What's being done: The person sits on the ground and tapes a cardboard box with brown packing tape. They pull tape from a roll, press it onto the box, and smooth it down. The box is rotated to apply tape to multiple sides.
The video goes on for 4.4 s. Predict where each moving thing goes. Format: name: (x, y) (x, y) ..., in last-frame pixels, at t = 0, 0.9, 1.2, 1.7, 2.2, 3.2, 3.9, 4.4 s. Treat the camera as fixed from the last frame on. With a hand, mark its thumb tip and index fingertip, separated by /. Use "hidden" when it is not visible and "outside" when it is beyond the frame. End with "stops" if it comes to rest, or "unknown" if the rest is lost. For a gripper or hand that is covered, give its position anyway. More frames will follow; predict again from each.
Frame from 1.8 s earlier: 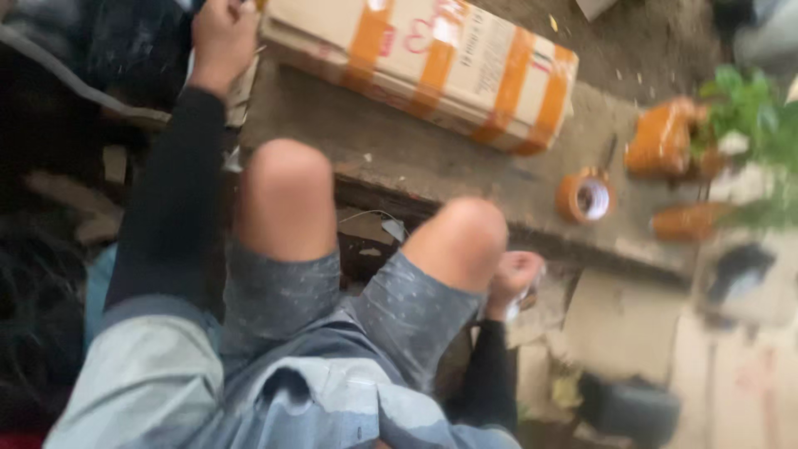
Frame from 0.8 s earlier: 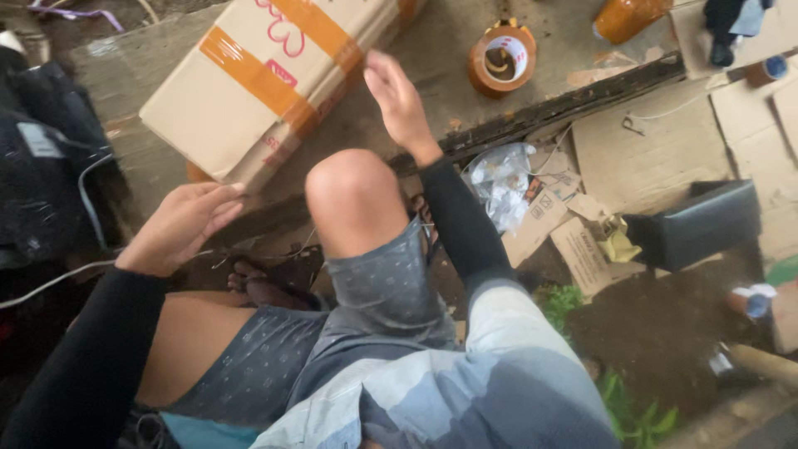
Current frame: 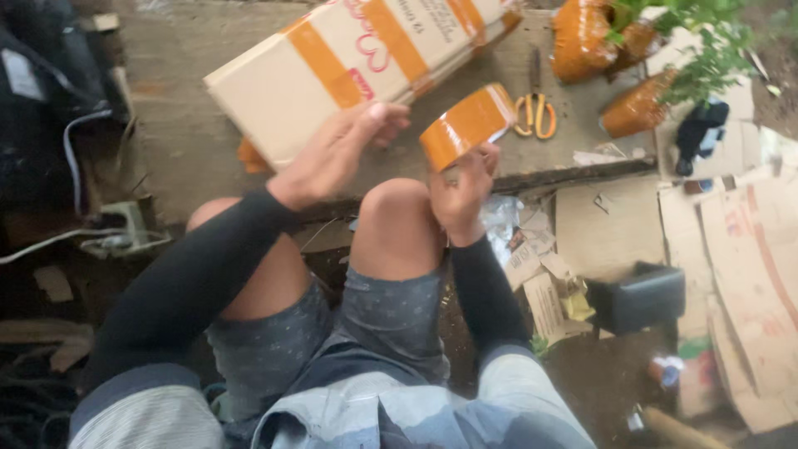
roll of brown packing tape: (466, 126) (423, 121) (403, 120) (369, 136) (377, 153) outside (321, 142) (316, 151)
left hand: (377, 110)/(402, 115) (355, 144)/(368, 120) (346, 164)/(389, 126) (335, 164)/(345, 148) (286, 92)/(280, 85) (250, 11)/(255, 20) (260, 47)/(258, 42) unknown
right hand: (439, 155)/(450, 141) (382, 147)/(387, 128) (370, 164)/(381, 141) (356, 177)/(370, 153) (355, 168)/(378, 138) outside (309, 129)/(308, 122) (317, 148)/(316, 148)

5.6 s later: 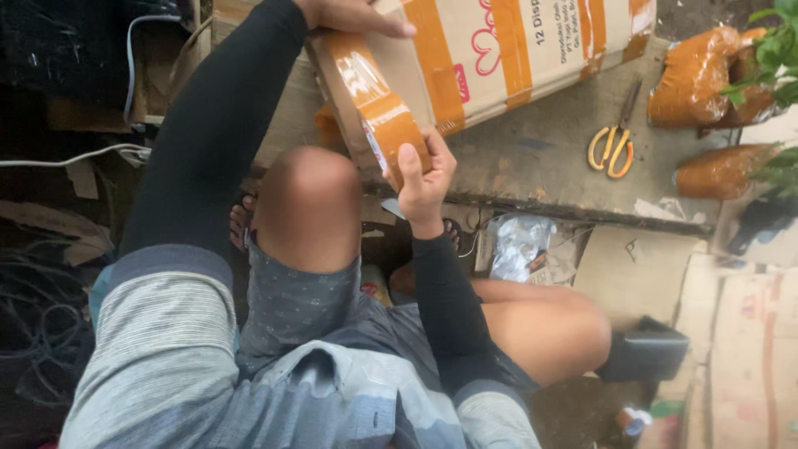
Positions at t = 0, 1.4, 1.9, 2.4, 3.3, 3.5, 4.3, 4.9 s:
cardboard box with tape stripes: (486, 56) (488, 62) (486, 72) (483, 82) (449, 128) (441, 111) (403, 39) (378, 53)
roll of brown packing tape: (399, 150) (396, 162) (401, 206) (376, 207) (436, 273) (423, 260) (396, 202) (378, 186)
left hand: (407, 30)/(390, 7) (434, 96)/(438, 56) unknown
right hand: (406, 142)/(399, 139) (406, 149)/(392, 148) (409, 189)/(396, 198) (400, 186)/(381, 194) (436, 265)/(432, 270) (425, 244)/(419, 253) (383, 170)/(375, 175) (389, 168)/(378, 178)

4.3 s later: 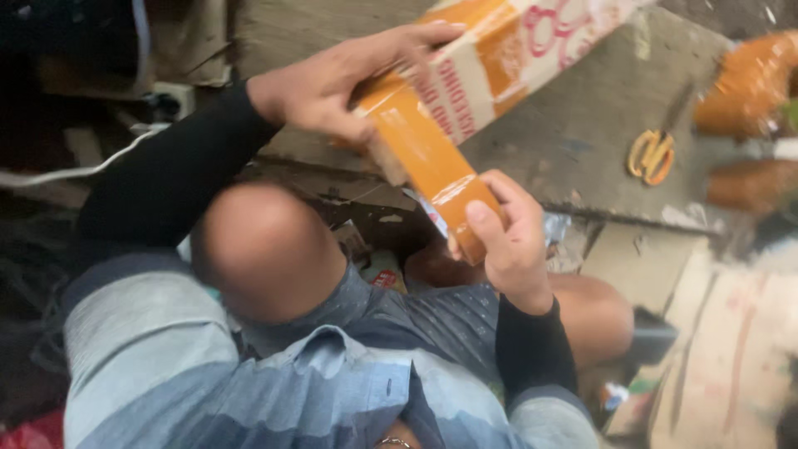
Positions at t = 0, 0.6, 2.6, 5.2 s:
cardboard box with tape stripes: (505, 56) (512, 102) (649, 207) hidden
roll of brown packing tape: (464, 218) (442, 197) (450, 264) (412, 220)
left hand: (379, 145)/(430, 87) (399, 200)/(480, 67) (463, 198)/(463, 96) unknown

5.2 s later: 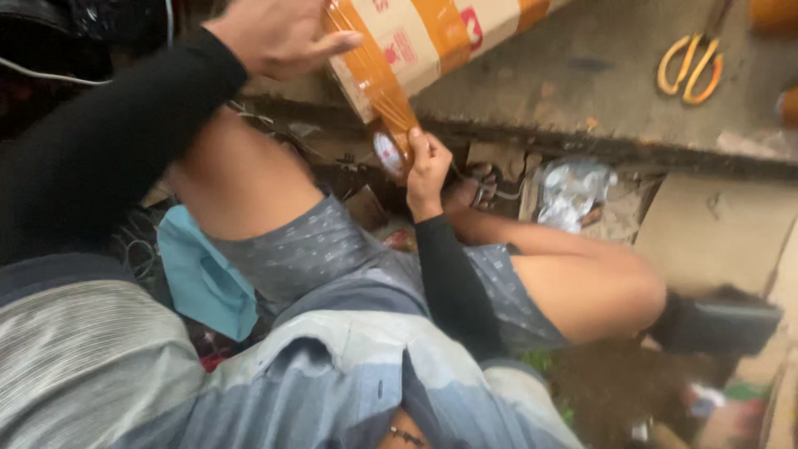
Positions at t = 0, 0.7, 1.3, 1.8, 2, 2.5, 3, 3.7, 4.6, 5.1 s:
cardboard box with tape stripes: hidden (411, 67) (463, 6) outside stops
roll of brown packing tape: (394, 150) (401, 168) (387, 138) (400, 137) (395, 140) (398, 138) (396, 132) (395, 135) (394, 136) (393, 146)
small dark cutter blade: (587, 64) (587, 64) (587, 64) (587, 64) (585, 63) (579, 62) (583, 57) (585, 64) (402, 69) (424, 107)
right hand: (414, 122)/(405, 140) (402, 147)/(404, 150) (383, 150)/(395, 122) (431, 150)/(412, 128) (549, 62)/(551, 59) (591, 73)/(598, 57) (590, 69)/(598, 47) (592, 81)/(610, 56) (426, 76)/(432, 76) (410, 99)/(388, 84)

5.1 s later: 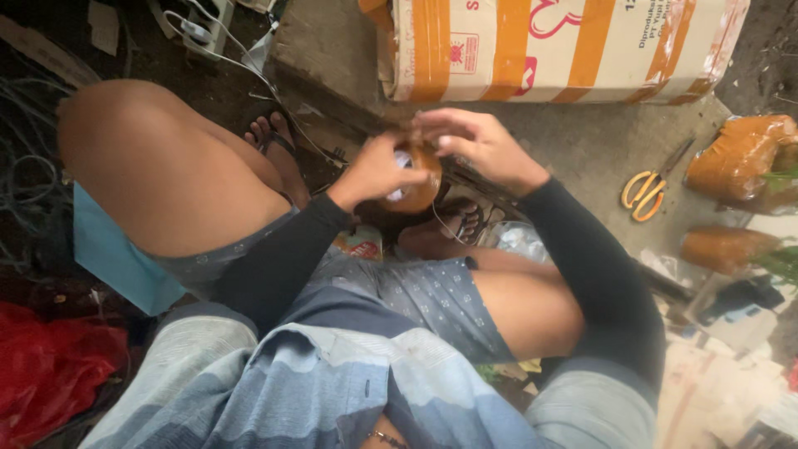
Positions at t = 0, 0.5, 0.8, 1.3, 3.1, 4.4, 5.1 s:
roll of brown packing tape: (413, 177) (418, 228) (490, 187) (600, 164) (624, 183) stops
small dark cutter blade: (454, 153) (459, 191) hidden hidden hidden (480, 129) (480, 129)
left hand: (428, 180)/(423, 144) (416, 246)/(449, 191) (470, 223)/(520, 140) (549, 274)/(593, 256) (485, 122)/(494, 103) outside (522, 12)/outside
right hand: (446, 141)/(428, 118) (460, 127)/(446, 142) (509, 163)/(518, 155) (574, 166)/(595, 142) (524, 56)/(543, 17) (491, 84)/outside (520, 89)/(527, 13)

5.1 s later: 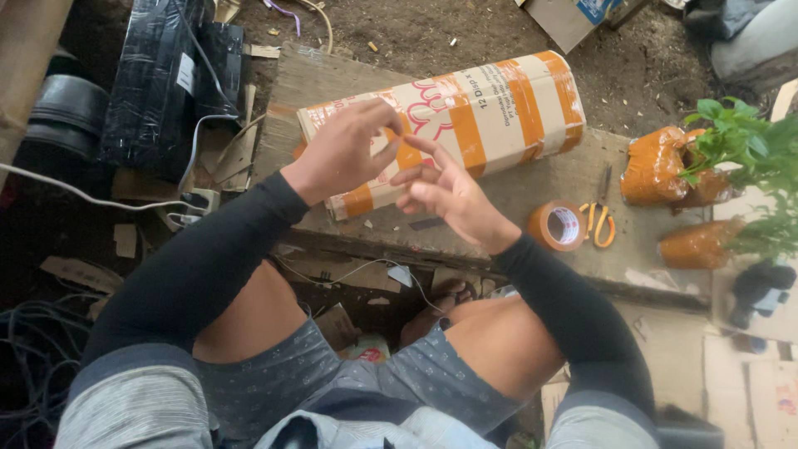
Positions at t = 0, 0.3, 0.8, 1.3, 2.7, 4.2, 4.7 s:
left hand: (399, 144)/(398, 133) (410, 167)/(426, 154) (393, 165)/(412, 162) (403, 175)/(378, 167) (407, 174)/(383, 179) (400, 143)/(410, 138) (398, 144)/(399, 144)
right hand: (419, 189)/(409, 142) (439, 167)/(411, 156) (425, 184)/(405, 163) (420, 193)/(396, 165) (422, 187)/(404, 170) (427, 188)/(411, 139) (418, 196)/(406, 141)

